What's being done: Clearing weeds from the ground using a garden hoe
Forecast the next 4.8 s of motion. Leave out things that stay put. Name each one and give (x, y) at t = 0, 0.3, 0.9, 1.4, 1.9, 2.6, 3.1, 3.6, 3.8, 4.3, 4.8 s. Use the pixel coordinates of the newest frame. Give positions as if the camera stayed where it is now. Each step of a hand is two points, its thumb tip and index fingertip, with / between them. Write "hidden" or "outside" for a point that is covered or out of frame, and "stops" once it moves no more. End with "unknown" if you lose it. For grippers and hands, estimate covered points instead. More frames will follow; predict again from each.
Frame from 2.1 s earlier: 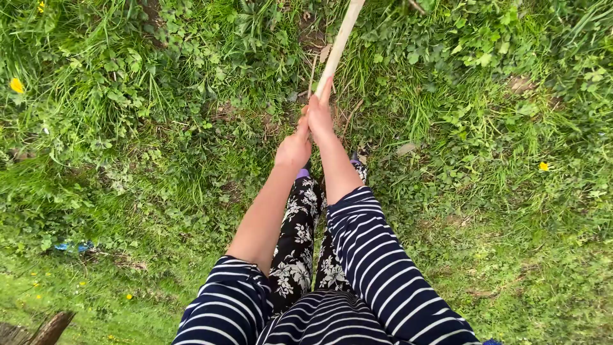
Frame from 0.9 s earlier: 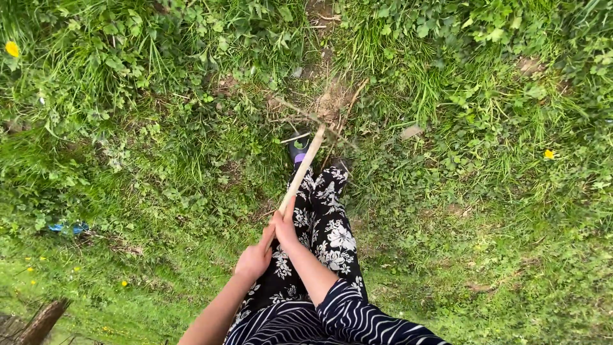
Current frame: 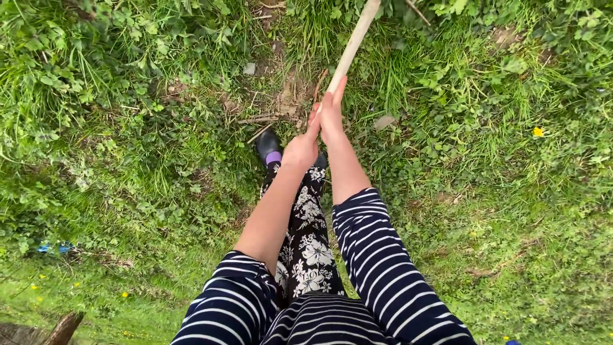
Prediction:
wooden-handled rake: (338, 77) (331, 101) (329, 176) (412, 104) (395, 112) (337, 176) (343, 171) (334, 113) (320, 124) (260, 212) (187, 208)
long thin brown stick: (317, 92) (317, 92) (311, 118) (319, 121) (319, 121) (319, 121) (317, 123) (311, 96) (304, 97) (246, 138) (162, 121)
left hand: (314, 142)/(320, 111) (307, 174)/(309, 146) (306, 240)/(311, 216) (372, 159)/(386, 133) (354, 173)/(365, 148) (318, 230)/(322, 206) (311, 232)/(316, 212) (308, 175)/(312, 150) (295, 184)/(300, 161) (250, 264)/(251, 240) (197, 277)/(187, 253)
right hand: (327, 91)/(344, 78) (316, 130)/(330, 115) (311, 200)/(313, 194) (403, 113)/(416, 103) (381, 129)/(392, 119) (326, 188)/(335, 181) (327, 195)/(342, 181) (320, 131)/(335, 117) (307, 142)/(324, 129) (250, 227)/(264, 211) (173, 248)/(185, 220)

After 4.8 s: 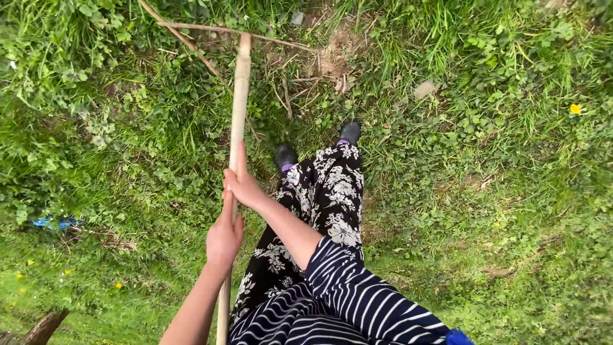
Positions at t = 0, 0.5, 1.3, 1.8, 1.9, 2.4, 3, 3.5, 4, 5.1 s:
wooden-handled rake: (238, 134) (228, 115) (272, 102) (286, 47) (282, 53) (273, 138) (282, 180) (363, 95) (346, 139) (418, 142)
long thin brown stick: (203, 59) (220, 69) (205, 38) stops
left hand: (239, 217)/(230, 189) (236, 192)/(221, 168) (259, 122)/(252, 99) (282, 107)/(279, 81) (279, 111)/(273, 91) (261, 198)/(257, 177) (267, 241)/(266, 219) (339, 149)/(339, 126) (323, 197)/(321, 176) (389, 191)/(392, 167)
right hand: (224, 171)/(236, 145) (209, 144)/(220, 132) (253, 116)/(282, 87) (276, 64)/(294, 45) (273, 73)/(289, 55) (261, 164)/(274, 150) (268, 203)/(282, 189) (348, 114)/(366, 99) (335, 163)/(347, 150) (401, 158)/(417, 146)

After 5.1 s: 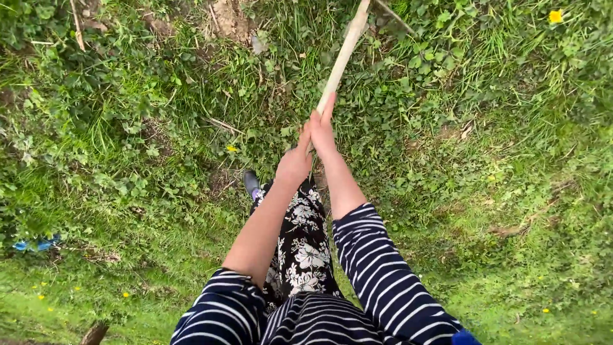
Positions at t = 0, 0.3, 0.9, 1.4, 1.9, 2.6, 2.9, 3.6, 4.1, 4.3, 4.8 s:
wooden-handled rake: (331, 88) (330, 93) (293, 176) (277, 205) (271, 234) (241, 142) (235, 169) (215, 228) (201, 241) (193, 195) (164, 165)
left hand: (309, 155)/(308, 126) (309, 157)/(308, 130) (276, 226)/(276, 203) (262, 254)/(261, 230) (262, 286)/(260, 262) (246, 194)/(238, 173) (241, 218)/(234, 197) (215, 277)/(211, 255) (201, 288)/(199, 268) (197, 248)/(192, 228) (182, 218)/(171, 198)
right hand: (313, 112)/(332, 94) (313, 115)/(331, 102) (275, 194)/(294, 181) (261, 223)/(279, 209) (255, 258)/(272, 239) (230, 165)/(243, 145) (222, 195)/(235, 176) (200, 251)/(214, 235) (178, 268)/(197, 248) (181, 221)/(195, 202) (160, 190)/(172, 171)

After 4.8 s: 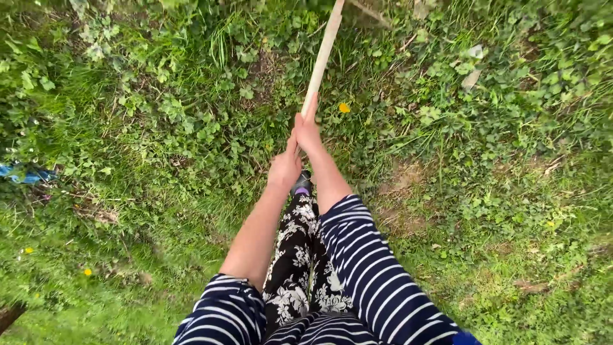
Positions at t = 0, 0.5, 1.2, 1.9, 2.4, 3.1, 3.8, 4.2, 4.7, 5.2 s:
wooden-handled rake: (314, 86) (303, 139) (317, 208) (366, 153) (341, 193) (390, 197) (431, 186) (405, 206) (374, 230) (338, 258)
left hand: (303, 158)/(298, 130) (292, 204)/(286, 178) (297, 268)/(297, 243) (340, 206)/(340, 182) (321, 248)/(319, 223) (354, 252)/(358, 230) (397, 231)/(399, 208) (371, 251)/(371, 229) (344, 274)/(346, 251) (313, 304)/(316, 279)
right hand: (298, 113)/(316, 97) (280, 166)/(285, 175) (299, 232)/(316, 216) (349, 171)/(366, 159) (325, 216)/(342, 199) (373, 220)/(390, 205) (415, 202)/(431, 190) (391, 224)/(390, 221) (356, 250)/(373, 237) (322, 274)/(335, 262)

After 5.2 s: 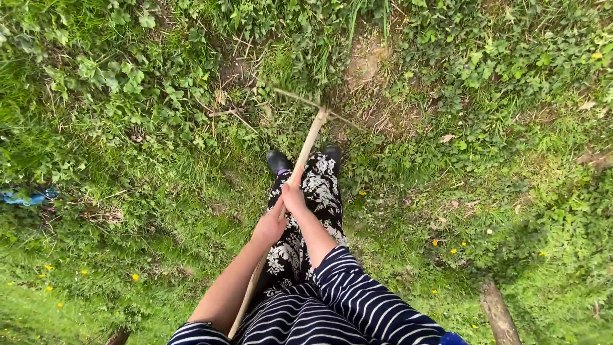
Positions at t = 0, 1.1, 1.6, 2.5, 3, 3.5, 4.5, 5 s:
wooden-handled rake: (302, 163) (446, 10) (412, 76) (409, 136) (497, 47) (450, 87) (363, 174) (385, 112)
left hand: (286, 220)/(285, 194) (419, 83)/(418, 55) (388, 148)/(382, 124) (378, 197)/(379, 174) (447, 102)/(455, 76) (415, 143)/(417, 117) (338, 226)/(338, 204) (354, 173)/(354, 150)
right hand: (287, 186)/(303, 170) (422, 38)/(441, 19) (395, 103)/(409, 90) (396, 156)/(410, 144) (479, 61)/(499, 50) (431, 105)/(444, 96) (354, 192)/(367, 181) (367, 138)/(387, 120)

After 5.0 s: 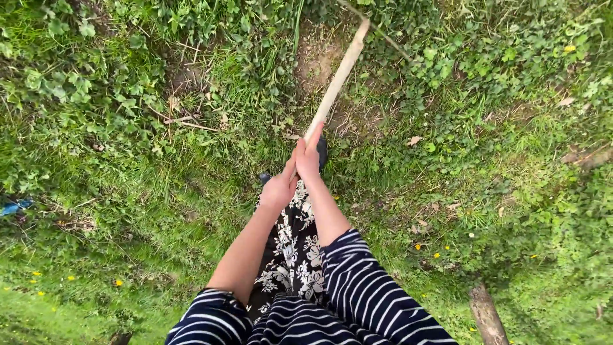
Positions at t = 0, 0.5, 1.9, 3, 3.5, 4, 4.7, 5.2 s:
wooden-handled rake: (322, 113) (294, 67) (280, 210) (369, 99) (360, 142) (348, 206) (408, 167) (468, 64)
left hand: (297, 178)/(296, 154) (291, 139)/(281, 115) (270, 269)/(268, 248) (354, 162)/(349, 139) (348, 201)/(342, 179) (336, 260)/(332, 240) (378, 217)/(380, 196) (439, 134)/(439, 110)
right hand: (300, 141)/(322, 122) (282, 97)/(295, 75) (263, 239)/(278, 218) (352, 127)/(370, 105) (348, 170)/(361, 151) (339, 233)/(349, 215) (386, 190)/(406, 173) (451, 94)/(468, 72)

